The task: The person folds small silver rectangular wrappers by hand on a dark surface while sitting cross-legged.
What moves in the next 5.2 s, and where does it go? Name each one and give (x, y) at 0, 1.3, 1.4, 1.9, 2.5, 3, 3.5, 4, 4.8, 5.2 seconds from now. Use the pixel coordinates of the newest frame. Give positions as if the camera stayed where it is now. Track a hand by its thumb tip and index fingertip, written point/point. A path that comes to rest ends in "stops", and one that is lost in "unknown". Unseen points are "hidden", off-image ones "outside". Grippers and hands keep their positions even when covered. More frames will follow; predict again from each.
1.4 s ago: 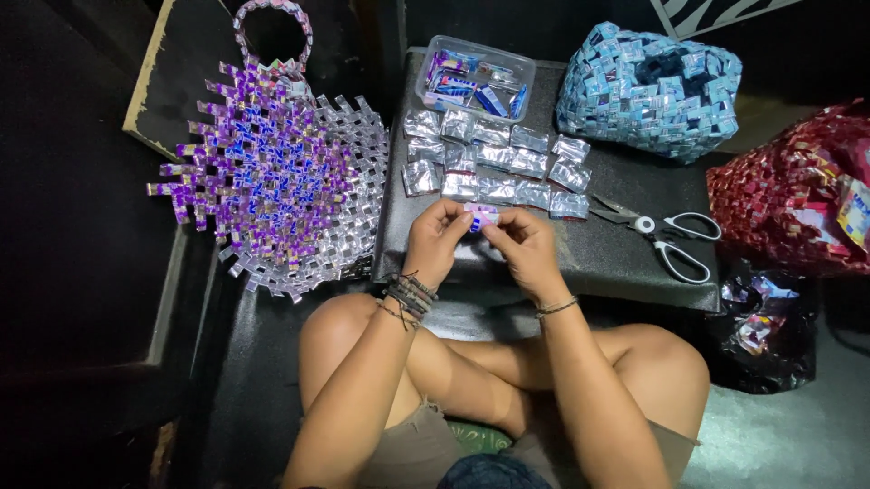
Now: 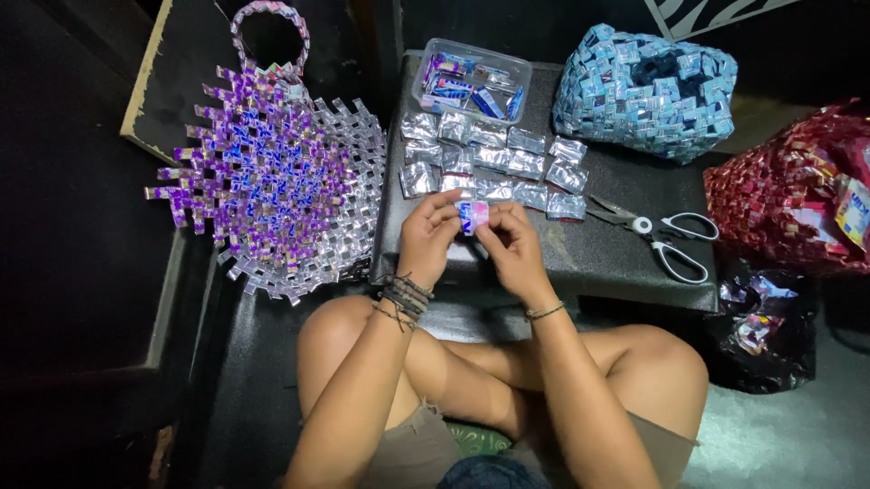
small pink, blue and silver foil wrapper: (473, 216) (507, 220) (507, 221) (518, 216) (509, 227) (513, 224) (512, 213) (509, 213) (497, 233) (499, 256)
left hand: (460, 219)/(460, 194) (497, 230)/(495, 183) (500, 232)/(493, 182) (483, 221)/(484, 188) (500, 229)/(500, 213) (491, 223)/(493, 215) (495, 223)/(493, 214) (497, 223)/(501, 220) (484, 225)/(489, 234) (501, 240)/(501, 253)
right hand: (475, 230)/(477, 234) (512, 232)/(512, 219) (516, 231)/(514, 223) (526, 223)/(526, 213) (513, 246)/(519, 211) (495, 250)/(515, 225) (515, 226)/(540, 195) (519, 226)/(514, 211) (500, 243)/(503, 227) (517, 252)/(507, 257)

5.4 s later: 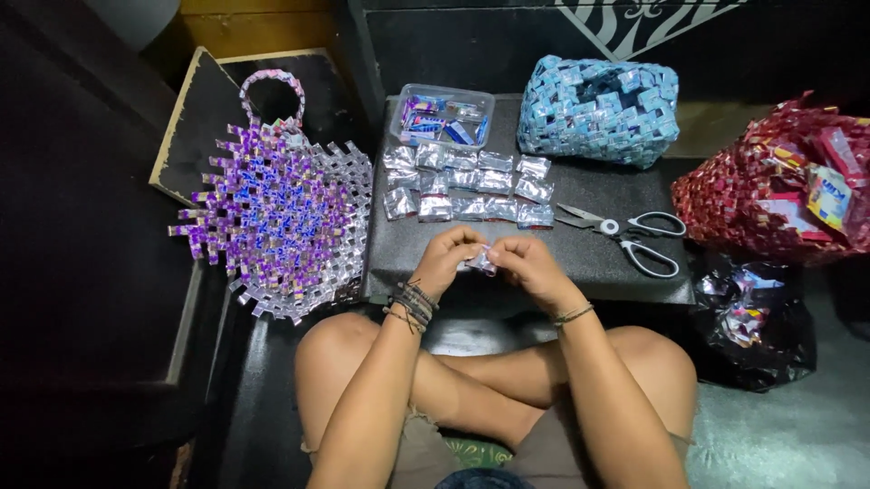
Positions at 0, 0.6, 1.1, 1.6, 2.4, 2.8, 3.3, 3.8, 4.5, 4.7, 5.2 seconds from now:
small pink, blue and silver foil wrapper: (478, 261) (485, 266) (484, 258) (479, 241) (479, 241) (469, 242) (474, 245) (486, 244) (483, 244) (484, 246) (484, 252)
left hand: (478, 248)/(484, 248) (470, 246)/(475, 256) (469, 249)/(478, 249) (456, 236)/(458, 219) (483, 252)/(475, 259) (464, 243)/(465, 255) (459, 238)/(462, 251) (470, 240)/(472, 255) (475, 239)/(468, 246) (478, 241)/(470, 242) (477, 244)/(470, 251)
right hand: (493, 257)/(495, 268) (503, 272)/(501, 274) (497, 261)/(496, 259) (498, 243)/(496, 246) (490, 252)/(493, 255) (493, 250)/(485, 250) (496, 249)/(490, 248) (485, 251)/(493, 231) (485, 246)/(489, 252) (496, 238)/(493, 252) (479, 252)/(491, 249)

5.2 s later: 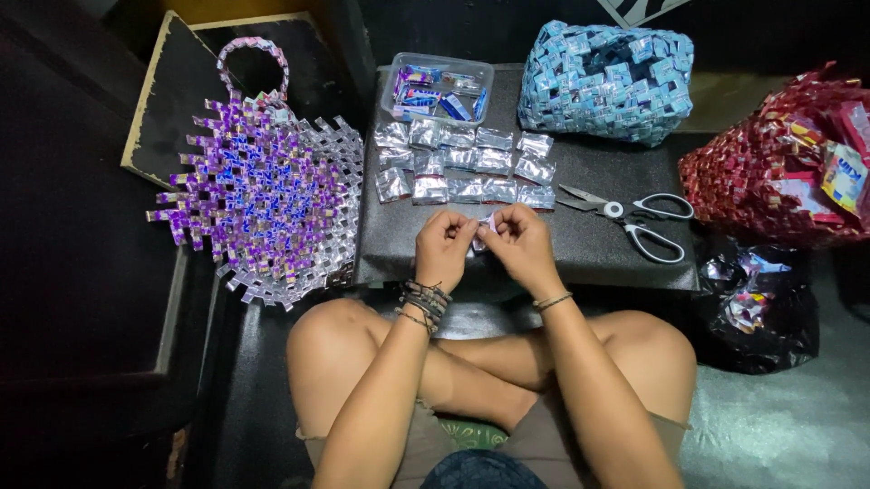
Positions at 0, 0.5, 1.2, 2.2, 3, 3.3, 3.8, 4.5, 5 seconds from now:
left hand: (476, 224)/(470, 231) (467, 221)/(463, 230) (477, 231)/(473, 229) (475, 232)/(474, 227) (473, 231)/(476, 223) (477, 232)/(475, 213) (464, 229)/(472, 218) (469, 241)/(471, 216) (474, 235)/(478, 225)
right hand: (478, 233)/(492, 229) (502, 216)/(495, 230) (483, 227)/(489, 234) (488, 227)/(488, 238) (487, 228)/(482, 230) (483, 236)/(480, 229) (480, 239)/(481, 235) (482, 245)/(482, 236) (482, 237)/(486, 226)

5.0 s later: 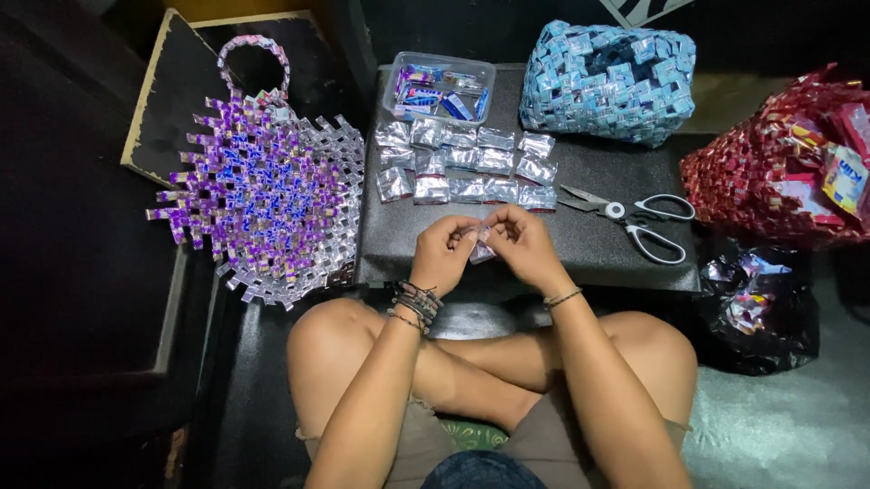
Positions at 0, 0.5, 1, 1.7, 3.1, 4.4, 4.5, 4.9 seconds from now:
small pink, blue and silver foil wrapper: (481, 244) (484, 236) (475, 236) (460, 228) (464, 223) (460, 232) (466, 237) (476, 237)
left hand: (474, 235)/(478, 225) (464, 230)/(471, 222) (458, 235)/(463, 228) (444, 227)/(443, 216) (459, 230)/(449, 248) (459, 235)/(454, 243) (457, 235)/(452, 244) (462, 240)/(461, 234)
right hand: (482, 237)/(485, 226) (505, 229)/(502, 224) (483, 236)/(483, 228) (495, 236)/(492, 218) (475, 221)/(476, 241) (474, 248)/(475, 249) (471, 253)/(477, 248) (475, 246)/(486, 226)

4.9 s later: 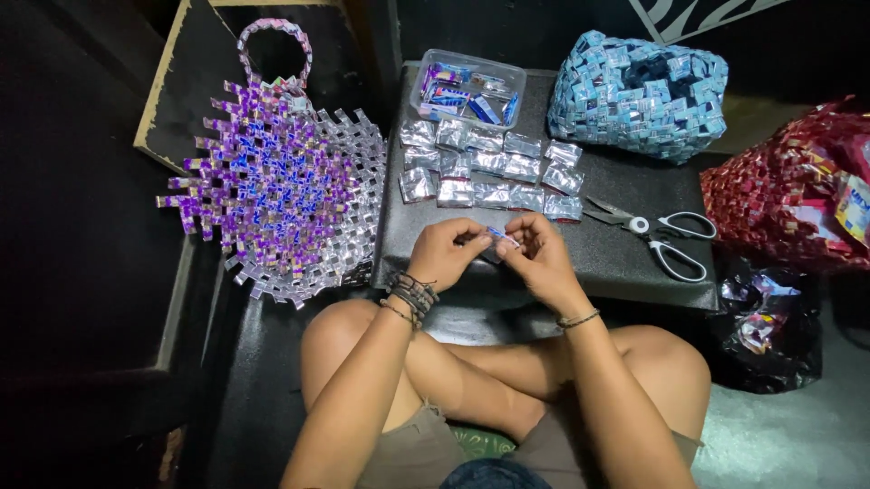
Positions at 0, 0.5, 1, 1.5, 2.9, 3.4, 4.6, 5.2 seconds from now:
small pink, blue and silver foil wrapper: (499, 240) (493, 236) (491, 239) (489, 236) (491, 235) (484, 234) stops
right hand: (496, 249)/(509, 230) (505, 233)/(511, 225) (505, 233)/(502, 225) (493, 243)/(492, 229) (507, 226)/(502, 220) (493, 233)/(490, 224) (498, 236)/(490, 230) (485, 228)/(487, 225)

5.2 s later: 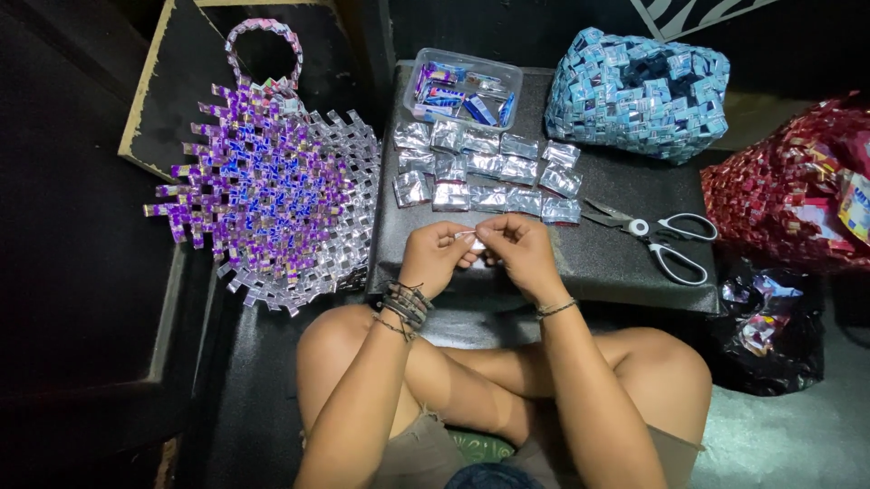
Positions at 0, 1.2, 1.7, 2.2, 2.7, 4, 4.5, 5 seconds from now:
left hand: (470, 239)/(472, 233) (466, 240)/(469, 236) (458, 233)/(460, 233) (455, 231)/(463, 228) (468, 229)/(468, 228) (467, 232)/(466, 229) (459, 236)/(456, 234) (448, 234)/(448, 232)

